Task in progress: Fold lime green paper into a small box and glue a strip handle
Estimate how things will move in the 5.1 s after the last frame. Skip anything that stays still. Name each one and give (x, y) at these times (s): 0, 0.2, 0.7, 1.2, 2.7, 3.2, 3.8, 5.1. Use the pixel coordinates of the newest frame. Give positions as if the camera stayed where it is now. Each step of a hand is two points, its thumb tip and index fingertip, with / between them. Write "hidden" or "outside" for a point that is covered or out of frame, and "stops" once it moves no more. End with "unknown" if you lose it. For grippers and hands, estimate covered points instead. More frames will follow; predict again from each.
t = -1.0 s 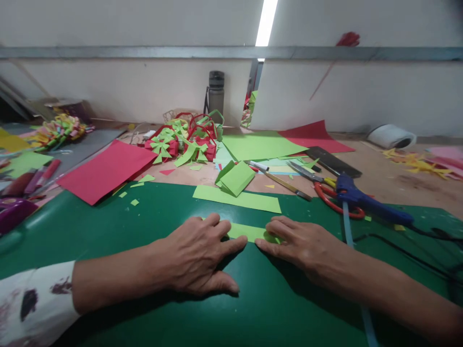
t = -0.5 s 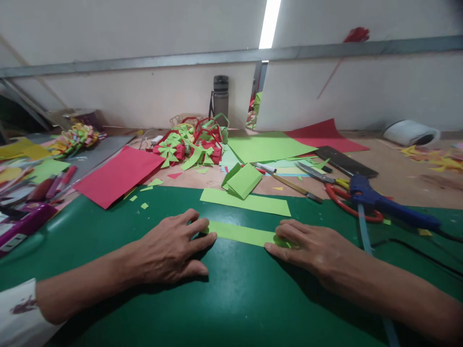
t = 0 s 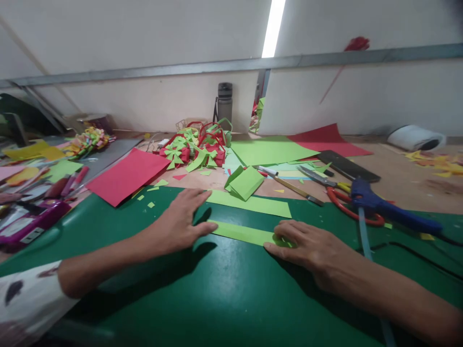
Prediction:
narrow folded lime green paper strip: (247, 234) (251, 236) (247, 235) (251, 236) (259, 238) (265, 236) (258, 235) (258, 235)
left hand: (215, 225)/(213, 193) (238, 237)/(230, 196) (221, 230)/(221, 193) (237, 266)/(244, 242) (237, 255)/(244, 244) (255, 241)/(255, 241) (249, 235)/(247, 244) (243, 224)/(246, 240)
right hand: (294, 251)/(263, 249) (291, 253)/(261, 249) (290, 255)/(263, 249) (290, 254)/(262, 247) (312, 260)/(304, 255) (302, 246)/(303, 256) (292, 237)/(294, 257) (293, 239)/(282, 243)

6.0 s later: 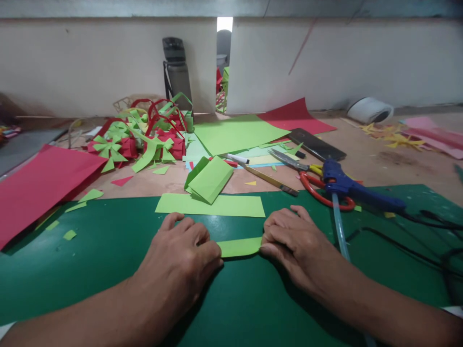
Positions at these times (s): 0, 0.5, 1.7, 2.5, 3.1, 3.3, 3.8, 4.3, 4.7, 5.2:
narrow folded lime green paper strip: (226, 249) (227, 246) (227, 246) (226, 246) (224, 246) (222, 246) (223, 246) (224, 246) (227, 244) (235, 243)
left hand: (223, 252)/(213, 264) (218, 240)/(210, 256) (214, 237)/(205, 254) (212, 238)/(205, 249) (209, 240)/(202, 253) (211, 242)/(201, 258) (211, 237)/(202, 254) (208, 235)/(202, 250) (218, 251)/(243, 243) (221, 258)/(242, 249)
right hand: (263, 241)/(274, 256) (267, 234)/(278, 252) (276, 234)/(282, 248) (270, 228)/(281, 244) (269, 228)/(283, 246) (269, 229)/(282, 245) (268, 228)/(280, 245) (270, 228)/(281, 244) (273, 234)/(257, 236) (278, 251)/(274, 249)

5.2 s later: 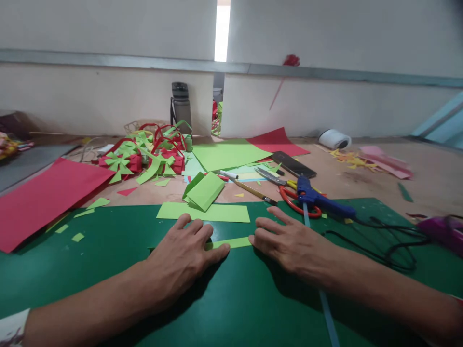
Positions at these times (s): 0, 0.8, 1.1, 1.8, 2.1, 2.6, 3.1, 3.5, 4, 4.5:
narrow folded lime green paper strip: (224, 243) (220, 244) (224, 245) (205, 246) (206, 248) (201, 250) (189, 249) (189, 248) (189, 248) (203, 249)
left hand: (213, 255)/(230, 247) (214, 253)/(230, 248) (205, 257)/(216, 252) (194, 243)/(198, 246) (197, 242)/(199, 249) (191, 249)/(187, 258) (163, 245)/(161, 256) (162, 240)/(157, 253) (161, 242)/(153, 256) (164, 248)/(201, 239)
right hand: (259, 248)/(257, 248) (251, 255)/(241, 259) (270, 255)/(266, 253) (216, 245)/(212, 244) (214, 249)/(212, 247) (216, 248)/(219, 256) (216, 241)/(223, 248) (216, 241)/(221, 250) (213, 239)/(222, 248) (217, 242)/(216, 242)

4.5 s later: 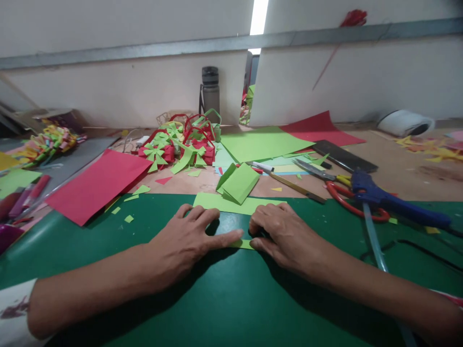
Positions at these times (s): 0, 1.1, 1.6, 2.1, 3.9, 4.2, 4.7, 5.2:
narrow folded lime green paper strip: (243, 245) (241, 240) (241, 232) (251, 231) (211, 205) (212, 215) (237, 218) (226, 201)
left hand: (203, 238)/(242, 235) (230, 252)/(231, 245) (215, 231)/(222, 238) (238, 236)/(238, 247) (187, 210)/(190, 226) (233, 246)/(240, 254) (203, 225)/(218, 231) unknown
right hand: (257, 239)/(257, 239) (255, 239)/(257, 240) (254, 241)/(263, 245) (269, 239)/(262, 246) (327, 201)/(304, 209) (275, 244)/(269, 244) (306, 231)/(288, 239) (301, 211)/(283, 215)

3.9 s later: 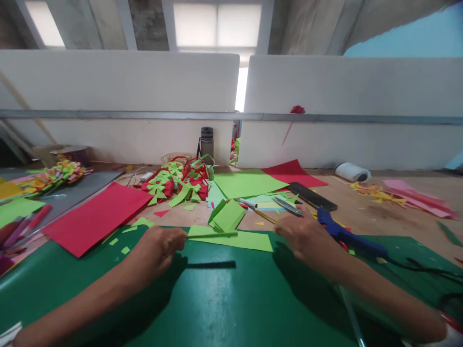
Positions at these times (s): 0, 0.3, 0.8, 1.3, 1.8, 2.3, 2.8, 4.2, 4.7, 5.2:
narrow folded lime green paper strip: (203, 235) (203, 244) (224, 248) (216, 232) (188, 214) (183, 218) stops
wide lime green paper strip: (230, 240) (230, 240) (230, 240) (230, 240) (229, 235) (232, 267) stops
left hand: (183, 237)/(184, 253) (220, 271)/(226, 280) (196, 252)/(208, 259) unknown
right hand: (290, 230)/(276, 238) (251, 264)/(248, 267) (277, 256)/(265, 264) (273, 239)/(262, 244) (264, 245)/(265, 251) (264, 278)/(269, 288) (261, 273)/(267, 287) (263, 264)/(274, 277) (265, 266)/(275, 279) (268, 266)/(272, 276)

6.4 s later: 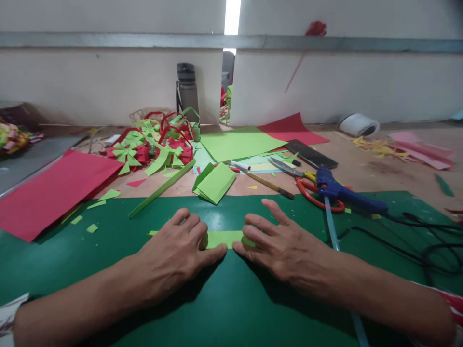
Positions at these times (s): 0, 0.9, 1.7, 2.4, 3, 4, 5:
wide lime green paper strip: (217, 238) (239, 245) (210, 245) (200, 242) (201, 242) stops
left hand: (210, 253)/(227, 248) (216, 246)/(232, 242) (185, 249)/(181, 260) (169, 238)/(159, 253) (167, 238)/(160, 253) (169, 239)/(176, 234) (154, 251)/(180, 249)
right hand: (252, 257)/(238, 249) (257, 237)/(250, 240) (235, 243)/(244, 251) (228, 238)/(237, 247) stops

